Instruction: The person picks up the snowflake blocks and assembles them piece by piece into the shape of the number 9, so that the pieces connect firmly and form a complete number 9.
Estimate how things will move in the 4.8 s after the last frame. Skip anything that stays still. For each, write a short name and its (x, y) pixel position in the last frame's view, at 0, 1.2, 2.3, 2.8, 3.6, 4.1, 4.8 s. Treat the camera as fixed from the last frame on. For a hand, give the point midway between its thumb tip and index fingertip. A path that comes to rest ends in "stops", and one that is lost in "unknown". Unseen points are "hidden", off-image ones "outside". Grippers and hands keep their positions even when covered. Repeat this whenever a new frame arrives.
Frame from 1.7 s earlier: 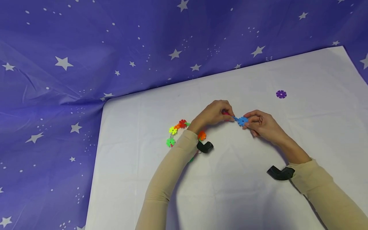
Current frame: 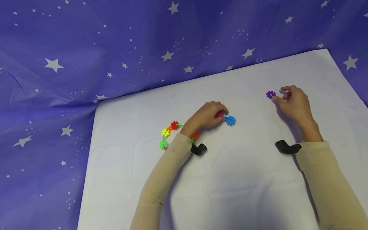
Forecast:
light blue snowflake block: (231, 121) (231, 121) (230, 120) (229, 121) (228, 122) (227, 123) (233, 135)
purple snowflake block: (271, 95) (247, 122) (236, 121) (235, 121) (233, 122) (235, 130) (238, 141)
left hand: (226, 117) (231, 121) (229, 121) (229, 122) (213, 117) (164, 132) (163, 127)
right hand: (276, 93) (247, 117) (239, 126) (239, 126) (236, 123) (228, 122) (228, 124)

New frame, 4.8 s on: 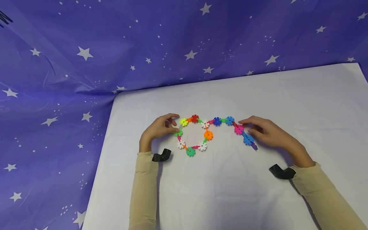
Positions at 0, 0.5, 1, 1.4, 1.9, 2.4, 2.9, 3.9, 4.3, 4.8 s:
multicolored snowflake block assembly: (205, 124) (210, 121) (214, 123) (216, 123) (218, 127) (219, 129) (217, 131) (218, 130) (219, 129) (218, 133)
light blue snowflake block: (248, 140) (248, 145) (247, 159) (236, 165) (219, 173) (210, 175) (209, 178) (209, 178) (209, 177) (204, 182)
purple snowflake block: (254, 146) (253, 152) (250, 167) (236, 173) (215, 180) (204, 181) (203, 184) (203, 184) (203, 183) (199, 190)
left hand: (179, 124) (179, 119) (183, 118) (185, 118) (188, 118) (192, 120) (194, 120) (192, 120) (194, 121) (197, 117)
right hand: (245, 129) (242, 131) (237, 137) (233, 145) (225, 153) (222, 156) (221, 153) (220, 116) (221, 116) (225, 114)

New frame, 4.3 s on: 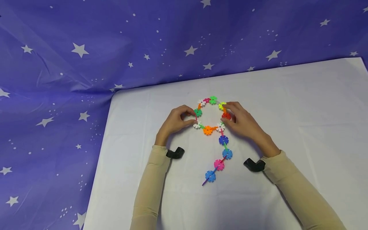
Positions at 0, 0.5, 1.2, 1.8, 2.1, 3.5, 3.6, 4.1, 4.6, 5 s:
light blue snowflake block: (210, 176) (206, 182) (205, 183) (205, 183) (205, 183) (205, 182) (205, 181) (205, 181) (212, 176) (214, 174)
purple snowflake block: (205, 182) (201, 189) (200, 190) (201, 190) (200, 190) (200, 189) (200, 189) (200, 189) (207, 180) (208, 178)
left hand: (195, 119) (198, 115) (201, 115) (201, 115) (201, 115) (199, 113) (195, 115) (200, 173) (210, 177) (212, 177)
right hand: (222, 113) (226, 112) (227, 109) (226, 110) (225, 109) (230, 111) (229, 111) (226, 112) (224, 106) (225, 105)

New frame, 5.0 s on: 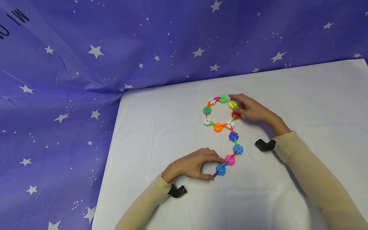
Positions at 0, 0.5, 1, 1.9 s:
left hand: (219, 173) (221, 173) (220, 170) (201, 123)

